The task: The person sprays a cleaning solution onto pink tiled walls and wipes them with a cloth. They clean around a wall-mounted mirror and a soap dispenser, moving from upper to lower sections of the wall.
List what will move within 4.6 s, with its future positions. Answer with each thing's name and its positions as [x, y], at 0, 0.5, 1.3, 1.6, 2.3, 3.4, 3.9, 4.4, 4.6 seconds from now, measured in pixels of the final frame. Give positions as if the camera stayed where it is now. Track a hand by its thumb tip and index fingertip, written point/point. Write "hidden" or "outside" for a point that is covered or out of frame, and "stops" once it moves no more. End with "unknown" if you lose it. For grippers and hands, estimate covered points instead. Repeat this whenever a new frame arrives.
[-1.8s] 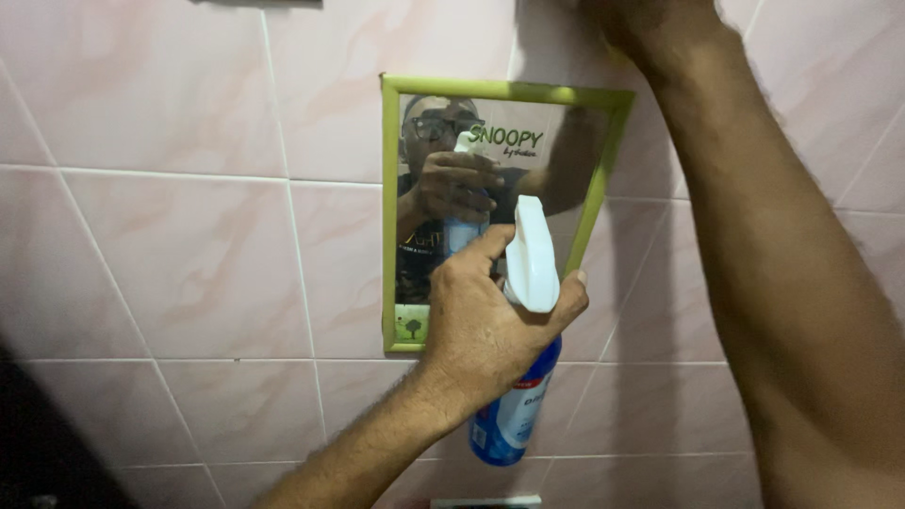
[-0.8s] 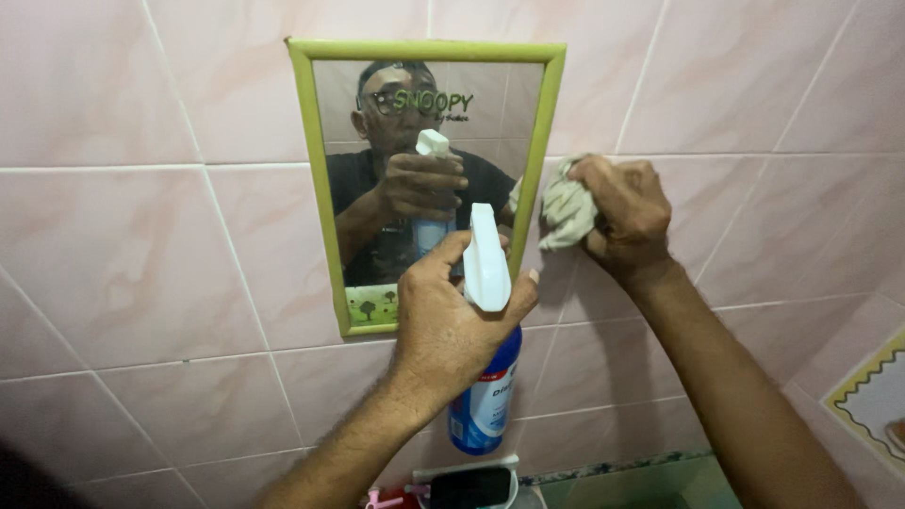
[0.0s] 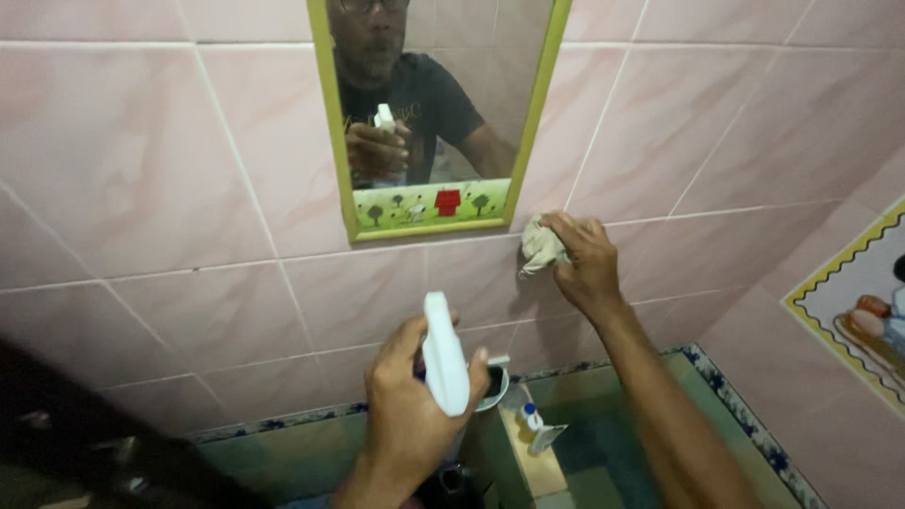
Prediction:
blue spray bottle with white trigger: [441, 385] outside outside [468, 475] [191, 139] [233, 382] [238, 377] [230, 385] [213, 382]
crumpled off-white cloth with yellow sponge: [544, 245] [472, 503] hidden hidden [462, 380] hidden hidden hidden outside
left hand: [481, 357]/[448, 318] outside/[397, 487] outside/[442, 460] [480, 478]/[445, 427] [237, 75]/outside [254, 366]/[232, 301] [259, 364]/[236, 307] [251, 373]/[231, 309] [238, 363]/[220, 296]
right hand: [564, 257]/[550, 223] [471, 505]/[466, 480] [441, 488]/[436, 467] [440, 445]/[432, 427] [440, 340]/[443, 320] unknown

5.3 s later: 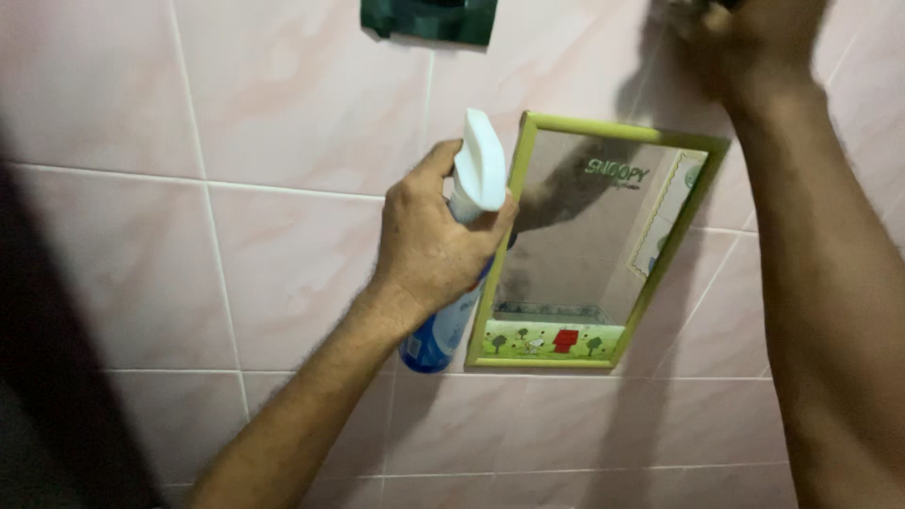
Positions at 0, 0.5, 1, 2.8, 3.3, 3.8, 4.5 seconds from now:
blue spray bottle with white trigger: [457, 262] [462, 285] [463, 297] [465, 292] [469, 281] [476, 274] [515, 193]
crumpled off-white cloth with yellow sponge: [689, 9] [551, 45] [566, 109] hidden [663, 65] [672, 19] outside
left hand: [514, 201]/[482, 153] [514, 225]/[487, 185] [515, 240]/[492, 199] [517, 235]/[493, 193] [516, 232]/[499, 190] [528, 216]/[507, 176] [567, 67]/[548, 67]
right hand: [693, 17]/[703, 19] [567, 48]/[571, 37] [569, 131]/[543, 97] unknown

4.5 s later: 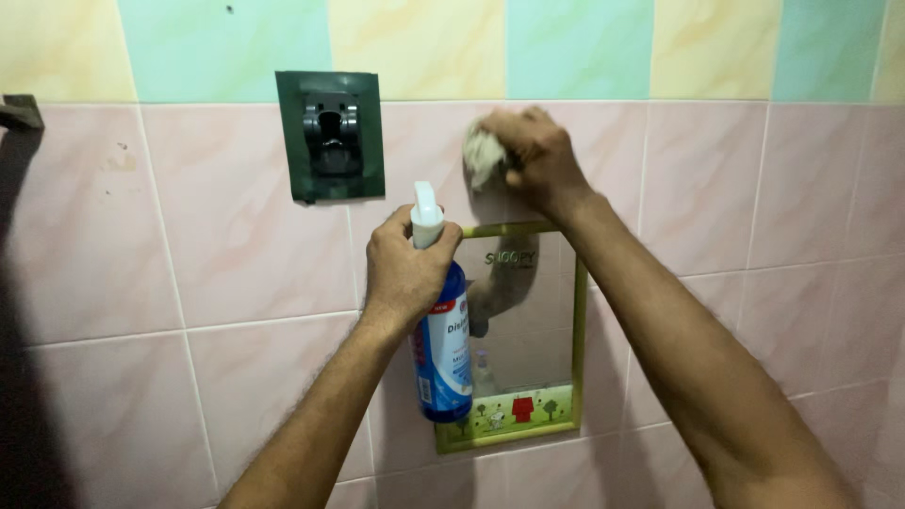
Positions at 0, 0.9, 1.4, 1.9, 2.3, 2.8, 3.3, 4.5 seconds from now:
blue spray bottle with white trigger: [440, 314] [436, 296] [410, 309] [401, 330] [399, 335] [397, 335] [398, 349] [401, 382]
crumpled off-white cloth with yellow sponge: [488, 157] [476, 186] [446, 131] [429, 180] [428, 238] [422, 218] [427, 246] [444, 265]
left hand: [453, 225]/[445, 224] [454, 199]/[442, 209] [426, 214]/[415, 227] [416, 234]/[404, 243] [414, 239]/[402, 245] [412, 243]/[397, 244] [412, 263]/[398, 263] [424, 312]/[414, 295]
right hand: [494, 161]/[483, 127] [471, 176]/[458, 154] [456, 124]/[463, 111] [451, 189]/[452, 169] [440, 253]/[438, 216] [439, 228]/[434, 199] [441, 259]/[443, 221] [459, 281]/[468, 240]

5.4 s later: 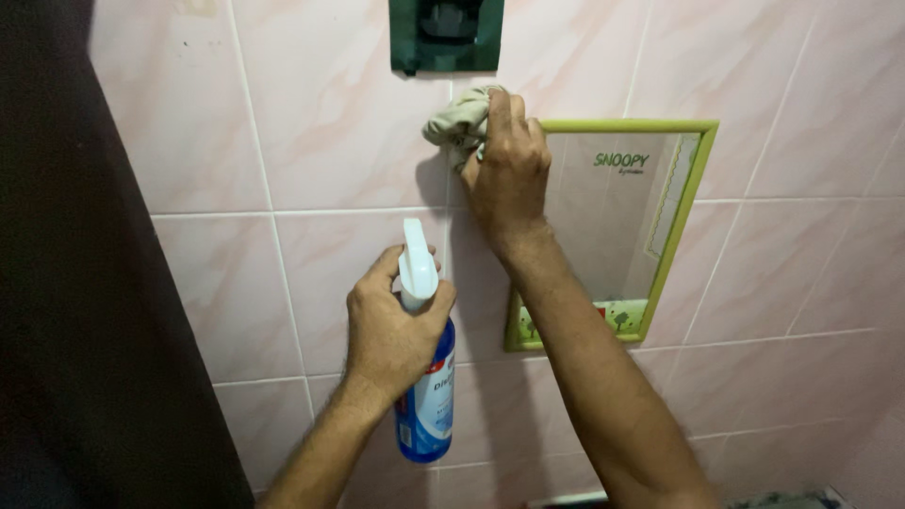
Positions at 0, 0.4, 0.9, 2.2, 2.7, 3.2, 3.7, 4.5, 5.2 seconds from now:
blue spray bottle with white trigger: [424, 353] [430, 378] [454, 390] [436, 430] [441, 447] [431, 448] [436, 456] [414, 377] [408, 397]
crumpled off-white cloth with yellow sponge: [464, 124] [476, 238] [569, 447] [445, 323] [446, 201] [461, 272] [467, 277] [464, 306] [460, 344]
left hand: [447, 283]/[433, 255] [456, 320]/[436, 283] [488, 348]/[466, 306] [457, 404]/[440, 372] [457, 426]/[443, 386] [450, 436]/[437, 392] [455, 449]/[445, 404] [435, 347]/[417, 304] [429, 366]/[412, 320]
right hand: [479, 143]/[492, 99] [489, 244]/[488, 208] [570, 447]/[574, 409] [466, 330]/[467, 293] [469, 223]/[471, 180] [474, 281]/[487, 246] [482, 292]/[498, 251] [480, 320]/[489, 278] [470, 354]/[478, 318]

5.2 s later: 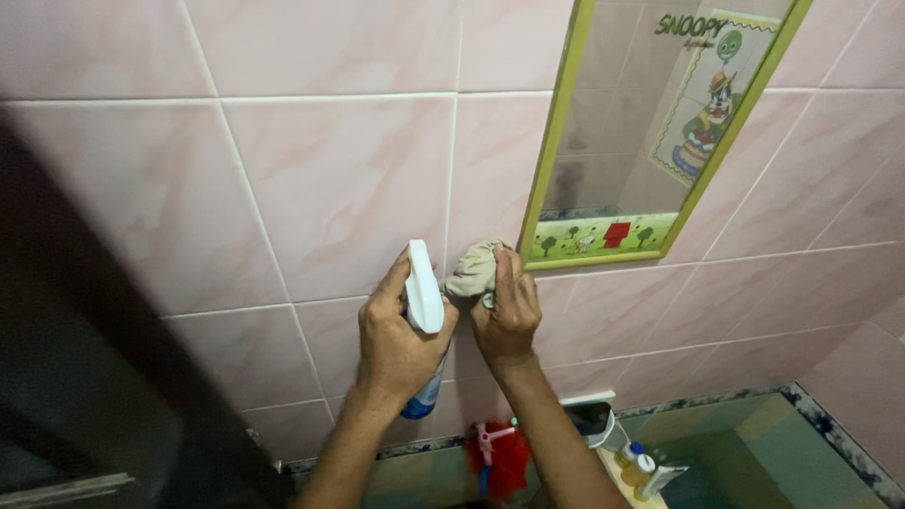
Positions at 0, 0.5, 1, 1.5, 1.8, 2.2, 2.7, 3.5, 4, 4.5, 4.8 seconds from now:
blue spray bottle with white trigger: [423, 339] [429, 346] [432, 360] [447, 371] [457, 365] [460, 380] [482, 384] [507, 390] [510, 401] [479, 420] [450, 433]
crumpled off-white cloth with yellow sponge: [477, 271] [449, 151] [451, 255] [486, 263] [491, 235] [474, 286] [551, 279] [502, 284] [626, 264] [440, 282] [470, 284]
left hand: [445, 302]/[421, 248] [451, 318]/[425, 259] [454, 341]/[432, 283] [469, 360]/[446, 297] [481, 352]/[459, 291] [484, 365]/[464, 306] [505, 373]/[486, 321] [524, 379]/[507, 328] [527, 387]/[505, 332] [500, 406]/[473, 347] [472, 411]/[444, 352]
right hand: [488, 281]/[501, 241] [469, 166]/[484, 119] [461, 258]/[478, 222] [491, 266]/[515, 230] [487, 243]/[519, 214] [488, 296]/[494, 262] [552, 287]/[572, 257] [520, 292]/[529, 259] [615, 260]/[644, 240] [463, 296]/[462, 256] [481, 296]/[481, 256]

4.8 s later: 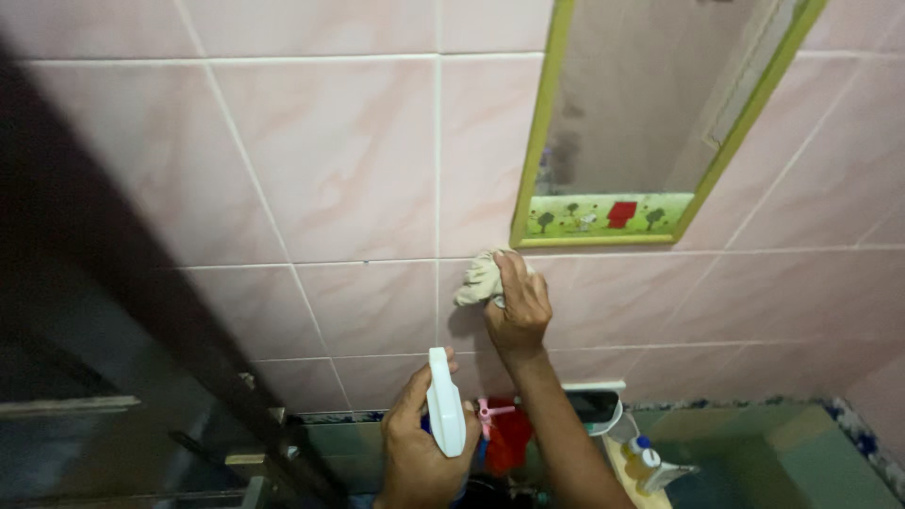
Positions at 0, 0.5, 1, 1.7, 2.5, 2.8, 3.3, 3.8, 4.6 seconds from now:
blue spray bottle with white trigger: [443, 424] [436, 418] [420, 421] [486, 441] [541, 427] [531, 444] [513, 462] [487, 402] [434, 333]
crumpled off-white cloth with yellow sponge: [484, 279] [426, 58] [435, 170] [569, 430] [606, 436] [589, 409] [518, 318] [491, 279] [468, 298]
left hand: [467, 406]/[445, 347] [455, 403]/[439, 343] [440, 408]/[422, 345] [504, 419]/[487, 384] [560, 412]/[539, 375] [550, 426]/[534, 385] [530, 450]/[512, 407] [504, 386]/[490, 347] [455, 329]/[416, 257]
right hand: [495, 291]/[496, 253] [459, 80]/[461, 17] [453, 187]/[461, 132] [571, 411]/[553, 388] [607, 413]/[596, 395] [595, 391]/[595, 371] [513, 329]/[500, 309] [484, 292]/[489, 267] [460, 304]/[459, 280]

